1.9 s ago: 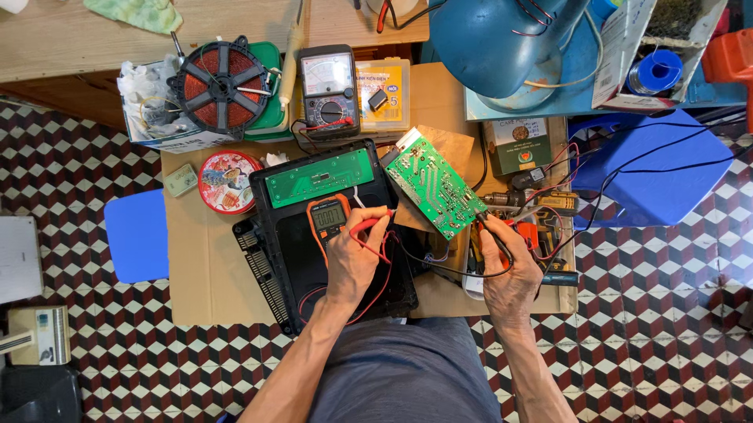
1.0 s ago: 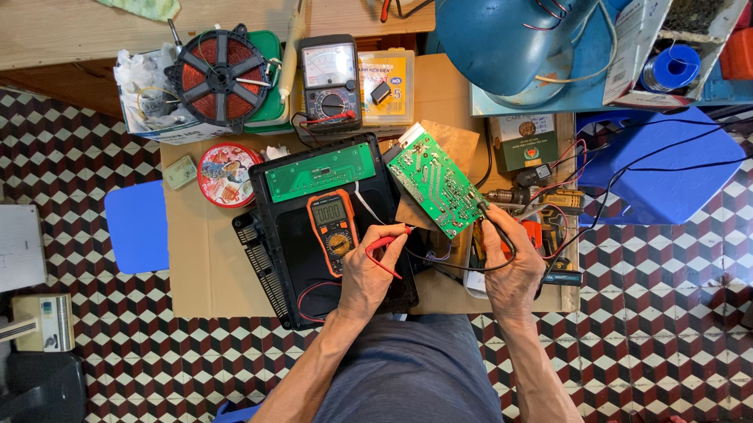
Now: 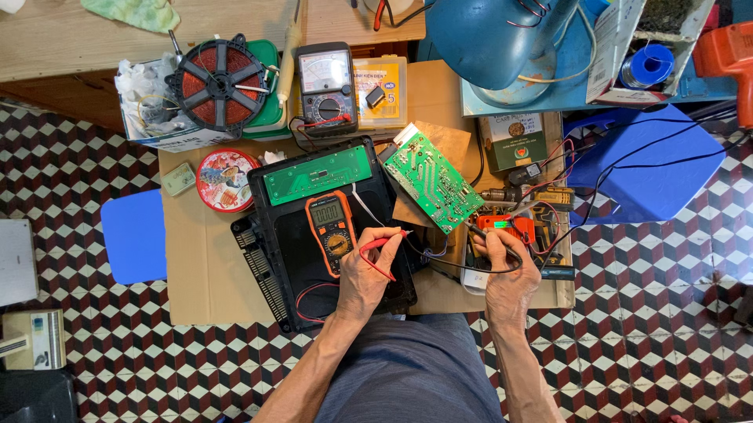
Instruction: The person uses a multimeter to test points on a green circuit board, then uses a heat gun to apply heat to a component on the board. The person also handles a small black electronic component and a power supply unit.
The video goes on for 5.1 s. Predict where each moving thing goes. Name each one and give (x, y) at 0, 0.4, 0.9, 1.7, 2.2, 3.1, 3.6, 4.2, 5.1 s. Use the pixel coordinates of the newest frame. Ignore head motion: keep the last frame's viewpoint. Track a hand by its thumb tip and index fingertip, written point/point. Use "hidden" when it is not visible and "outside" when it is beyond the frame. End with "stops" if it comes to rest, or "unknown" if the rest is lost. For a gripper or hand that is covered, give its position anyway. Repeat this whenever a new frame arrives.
red multimeter probe: (387, 240) (387, 254) (412, 265) (436, 237) (424, 259) (436, 260) stops
black multimeter probe: (489, 241) (486, 258) (482, 292) (487, 297) (486, 290) (495, 225) (499, 217) stops
green circuit board with heatsink: (431, 181) (431, 181) (431, 181) (431, 181) (431, 181) (431, 181) (431, 181) (416, 179) (424, 180)
left hand: (397, 242)/(396, 232) (402, 252)/(400, 241) (425, 261)/(426, 251) (446, 233)/(440, 233) (435, 254)/(432, 252) (437, 263)/(433, 260) (436, 259)/(433, 256) stops
right hand: (494, 237)/(488, 230) (487, 261)/(488, 251) (481, 281)/(482, 285) (477, 287)/(478, 290) (475, 278)/(475, 278) (493, 232)/(497, 223) (492, 215)/(497, 208) (496, 209)/(497, 204) (497, 208)/(499, 204)

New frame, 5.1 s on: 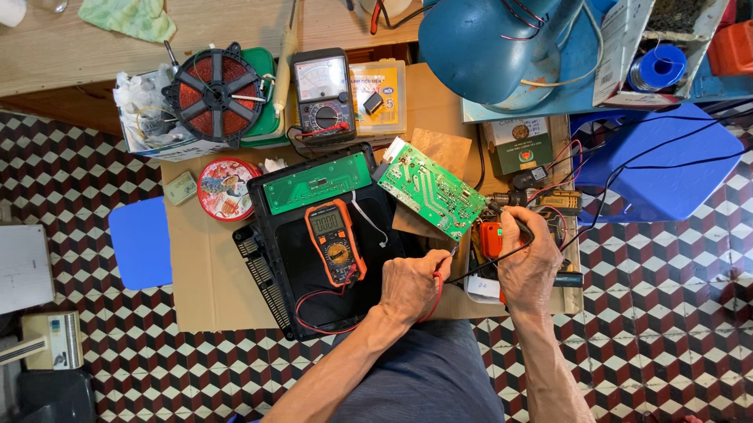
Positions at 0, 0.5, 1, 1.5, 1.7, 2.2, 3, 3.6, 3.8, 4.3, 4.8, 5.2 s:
red multimeter probe: (444, 266) (450, 266) (445, 271) (434, 273) stops

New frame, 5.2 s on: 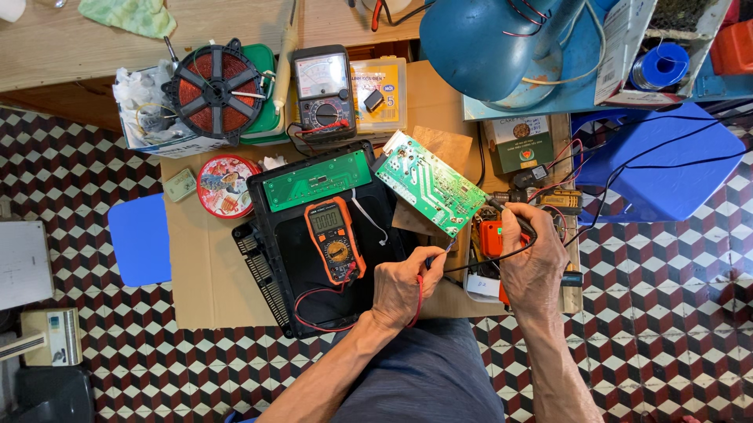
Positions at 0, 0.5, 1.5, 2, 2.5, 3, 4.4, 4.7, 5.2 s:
red multimeter probe: (431, 263) (432, 263) (431, 258) (431, 255) (426, 254) (424, 253) (378, 290) (361, 307) (422, 306)
black multimeter probe: (511, 215) (510, 216) (512, 220) (512, 221) (508, 226) (507, 227) (499, 278) (490, 304) (466, 296)
left hand: (442, 260)/(439, 251) (442, 260)/(439, 251) (440, 253)/(434, 251) (438, 251)/(433, 249) (437, 247)/(431, 246) (435, 247)/(429, 247) (383, 288)/(391, 264) (354, 315)/(372, 282) (415, 338)/(424, 343)
right hand: (509, 215)/(510, 210) (508, 216)/(510, 211) (507, 217)/(511, 212) (509, 219)/(515, 216) (508, 227)/(512, 220) (507, 230)/(513, 222) (497, 292)/(502, 274) (482, 307)/(482, 293) (474, 311)/(463, 297)

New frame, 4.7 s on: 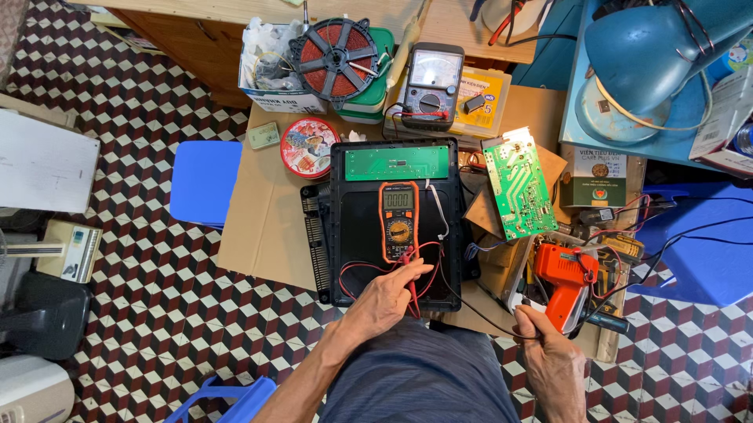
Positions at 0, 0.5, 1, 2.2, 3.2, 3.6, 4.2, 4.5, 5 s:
red multimeter probe: (411, 282) (480, 292) (568, 341) (495, 303) (489, 301) stops
black multimeter probe: (528, 317) (508, 303) (561, 309) (487, 289) (482, 289) stops
white ribbon cable: (440, 210) (440, 210) (440, 210) (399, 204) (416, 182) (424, 181) (434, 185) (439, 184) (431, 187)
left hand: (402, 288)/(427, 262) (464, 320)/(474, 326) (431, 232)/(441, 225) (379, 224)/(381, 220) (422, 186)/(423, 186) (429, 185)/(431, 185) (434, 193)/(434, 183) (442, 191)/(446, 183) (433, 189)/(437, 190)
right hand: (521, 317)/(521, 307) (515, 317)/(502, 305) (565, 335)/(545, 332) (494, 323)/(490, 321) (491, 318)/(487, 319) stops

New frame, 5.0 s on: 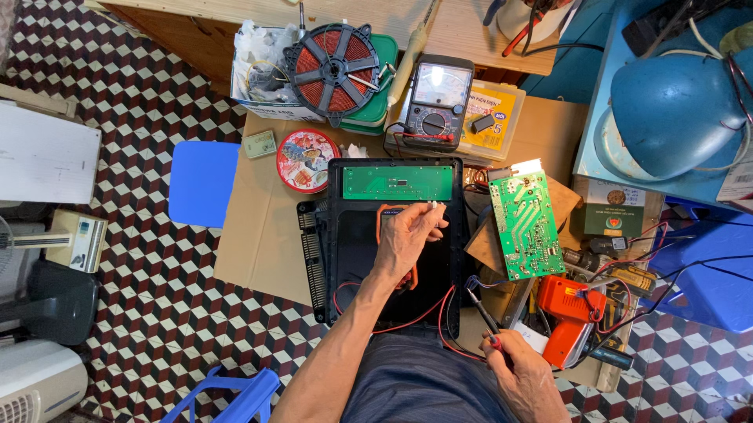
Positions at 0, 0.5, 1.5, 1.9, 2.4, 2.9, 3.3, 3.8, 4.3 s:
white ribbon cable: (437, 208) (438, 211) (419, 217) (418, 208) (419, 207) (423, 210) (432, 213) (437, 211) (426, 217)
left hand: (438, 213)/(444, 211) (435, 215)/(442, 211) (398, 207)/(418, 205) (413, 207)/(424, 201) (411, 208)/(423, 199) (419, 211)/(428, 210) (430, 220)/(437, 208) (436, 227)/(444, 213) (418, 233)/(411, 243)

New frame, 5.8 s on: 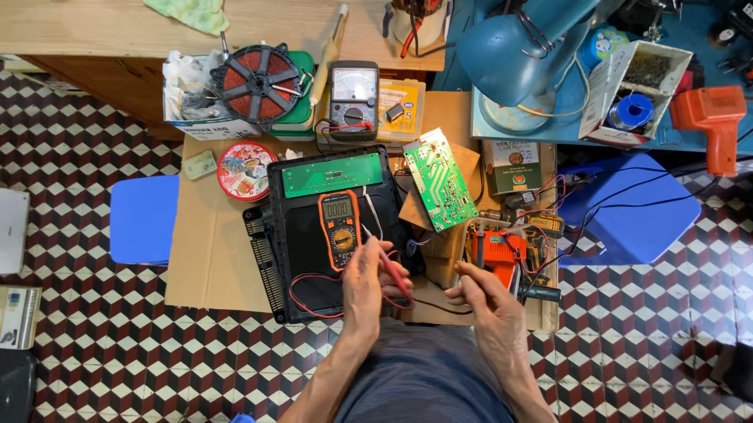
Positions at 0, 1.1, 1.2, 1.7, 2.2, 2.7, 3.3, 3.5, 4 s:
red multimeter probe: (386, 261) (375, 245) (381, 236) (404, 228) (406, 233) stops
black multimeter probe: (461, 282) (506, 237) (505, 232) (501, 222) (506, 245) (509, 241) (494, 223) stops
left hand: (369, 246)/(387, 250) (386, 243)/(379, 232) (392, 235)/(387, 223) (413, 227)/(409, 218) (415, 231)/(412, 225) (413, 239)/(410, 235) (405, 233)/(405, 232) stops
right hand: (465, 282)/(460, 263) (504, 248)/(510, 231) (508, 244)/(511, 228) (505, 231)/(505, 216) (512, 248)/(506, 242) (511, 243)/(507, 236) (494, 225)/(492, 218) stops

